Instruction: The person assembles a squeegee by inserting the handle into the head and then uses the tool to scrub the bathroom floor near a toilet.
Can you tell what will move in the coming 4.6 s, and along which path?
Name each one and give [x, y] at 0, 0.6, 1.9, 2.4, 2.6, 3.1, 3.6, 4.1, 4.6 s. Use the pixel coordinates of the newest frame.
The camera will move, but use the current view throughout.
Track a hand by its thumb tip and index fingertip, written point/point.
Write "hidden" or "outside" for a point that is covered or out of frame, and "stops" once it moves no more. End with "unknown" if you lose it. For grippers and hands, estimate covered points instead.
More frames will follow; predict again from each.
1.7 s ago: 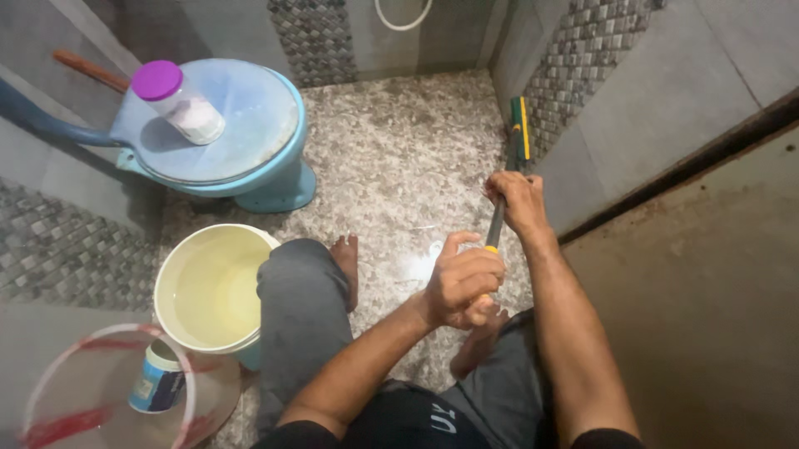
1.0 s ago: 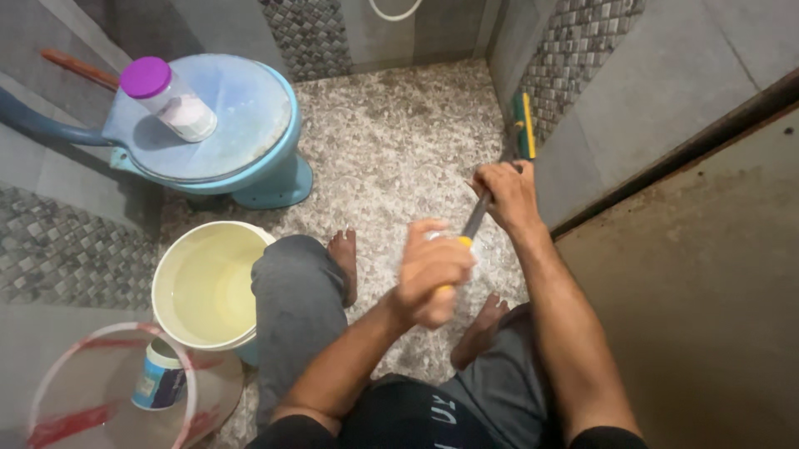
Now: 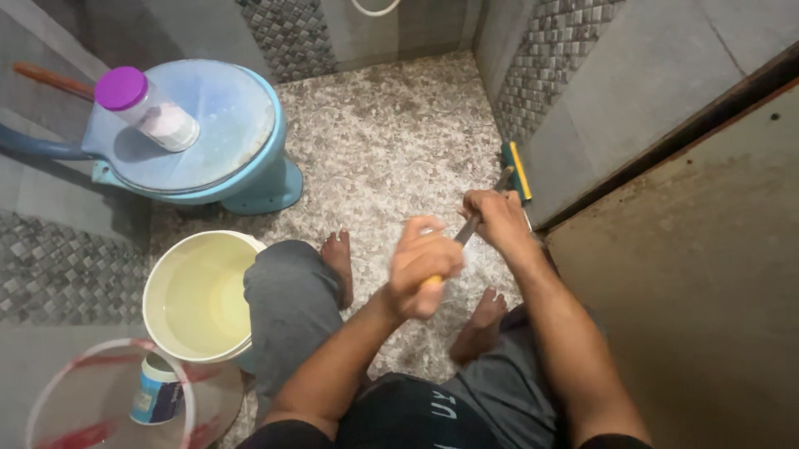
long-handled green and yellow scrub brush: [477, 218] [481, 229] [496, 233] [492, 231] [495, 226] [492, 217] [486, 203] [469, 174] [461, 144]
left hand: [443, 279]/[446, 273] [441, 278]/[451, 273] [480, 313]/[478, 305] [458, 315]/[458, 311] [461, 325]/[459, 319] [443, 341]/[439, 344] [482, 286]/[475, 285] [439, 232]/[451, 216] [426, 193]/[435, 182]
right hand: [459, 211]/[470, 212] [464, 219]/[475, 222] [469, 229]/[479, 226] [465, 225]/[476, 224] [469, 217]/[481, 219] [468, 207]/[476, 206] [469, 198]/[474, 194] [460, 200]/[463, 174] [444, 229]/[452, 188]

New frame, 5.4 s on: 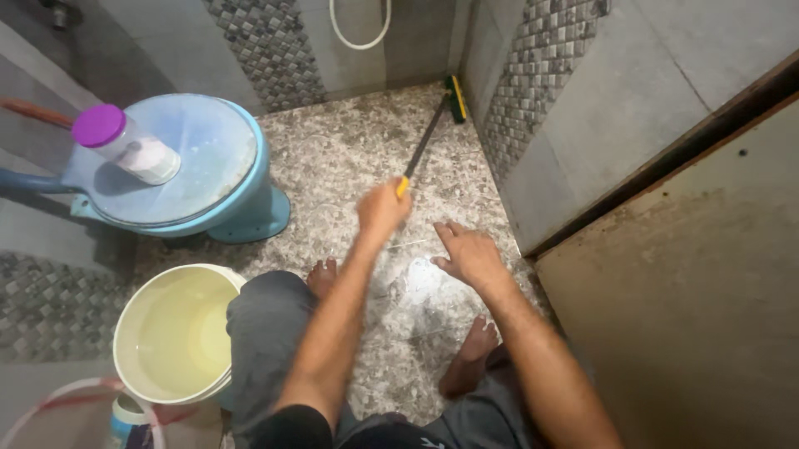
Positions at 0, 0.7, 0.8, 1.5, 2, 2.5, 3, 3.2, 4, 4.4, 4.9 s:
long-handled green and yellow scrub brush: [424, 141] [424, 134] [426, 125] [436, 134] [444, 135] [448, 142] [451, 153] [448, 143] [448, 166] [445, 174] [459, 198]
left hand: [404, 192]/[400, 183] [394, 174]/[395, 175] [404, 161]/[404, 163] [417, 174]/[417, 175] [435, 184]/[435, 183] [441, 196]/[440, 196] [450, 214]/[451, 211] [443, 195]/[443, 193] [445, 230]/[445, 222] [445, 245]/[444, 238] [451, 284]/[451, 279]
right hand: [433, 261]/[437, 222] [439, 268]/[439, 232] [438, 268]/[439, 234] [438, 275]/[436, 241] [439, 273]/[436, 239] [443, 269]/[443, 235] [449, 270]/[451, 242] [446, 268]/[447, 235] [451, 265]/[455, 239] [452, 254]/[460, 212] [462, 270]/[439, 219]

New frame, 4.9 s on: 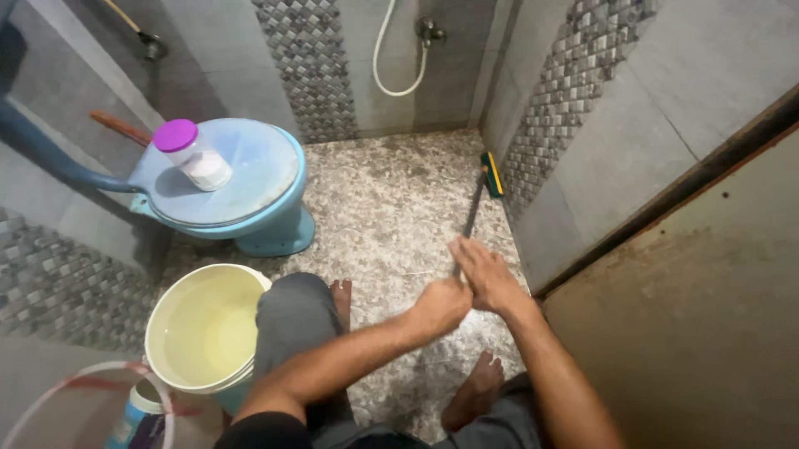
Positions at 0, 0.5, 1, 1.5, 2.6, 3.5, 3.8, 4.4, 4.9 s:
long-handled green and yellow scrub brush: [471, 224] [466, 227] [462, 241] [477, 257] [486, 307] [515, 318] [529, 336] [474, 222] [460, 193]
left hand: [457, 305]/[457, 300] [475, 305]/[466, 285] [484, 319]/[480, 296] [486, 361]/[493, 341] [500, 446]/[518, 423] outside/[558, 442] outside [472, 294]/[480, 263] [468, 267]/[461, 246]
right hand: [469, 291]/[452, 241] [448, 289]/[453, 277] [460, 295]/[457, 283] [476, 337]/[474, 325] [488, 388]/[479, 374] [546, 424]/[540, 403] [540, 413]/[534, 394] [478, 280]/[474, 269] [465, 247]/[458, 226]

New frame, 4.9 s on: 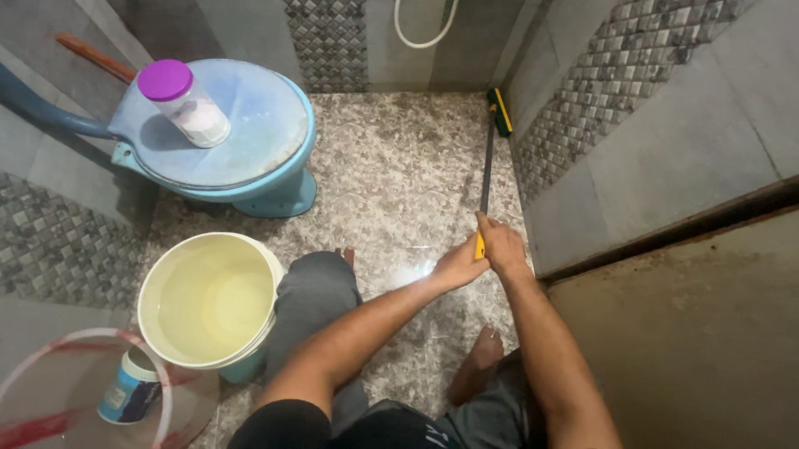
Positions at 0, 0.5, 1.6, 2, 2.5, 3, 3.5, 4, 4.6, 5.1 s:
long-handled green and yellow scrub brush: [487, 178] [486, 189] [495, 152] [500, 146] [508, 149] [491, 192] [493, 198] [513, 174] [515, 185] [493, 226]
left hand: [488, 261]/[481, 237] [476, 264]/[472, 227] [479, 233]/[473, 210] [471, 264]/[468, 228] [482, 275]/[477, 229] [480, 259]/[486, 242] [479, 280]/[472, 240] [486, 303]/[484, 239] [478, 346]/[474, 266] [474, 311]/[479, 255]
right hand: [484, 236]/[479, 213] [459, 248]/[463, 236] [490, 188]/[485, 188] [485, 190]/[497, 171] [498, 185]/[509, 166] [483, 204]/[488, 198] [484, 213]/[494, 199] [501, 205]/[530, 180] [509, 205]/[538, 177] [490, 214]/[511, 197]

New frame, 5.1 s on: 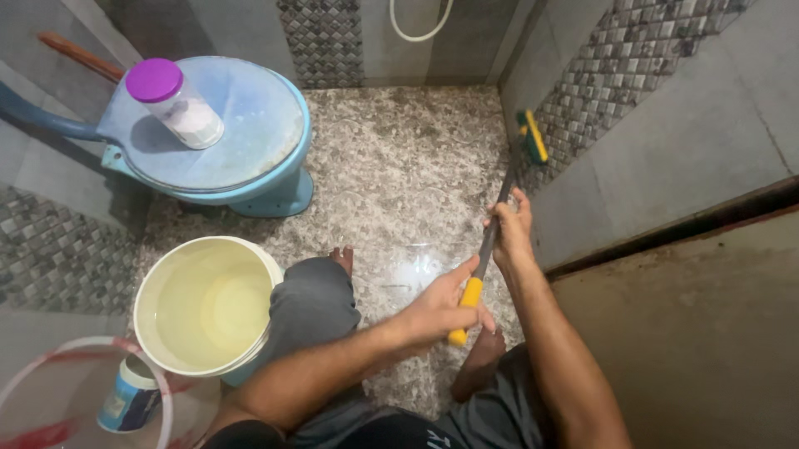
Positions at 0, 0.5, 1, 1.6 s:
long-handled green and yellow scrub brush: [496, 222] [509, 218] [533, 210] [524, 240]
left hand: [479, 314]/[482, 254] [502, 352]/[519, 298] [507, 415]/[481, 382] [507, 437]/[490, 395]
right hand: [492, 209]/[513, 190] [511, 196]/[516, 180] [525, 197]/[524, 188] [513, 219]/[512, 214]

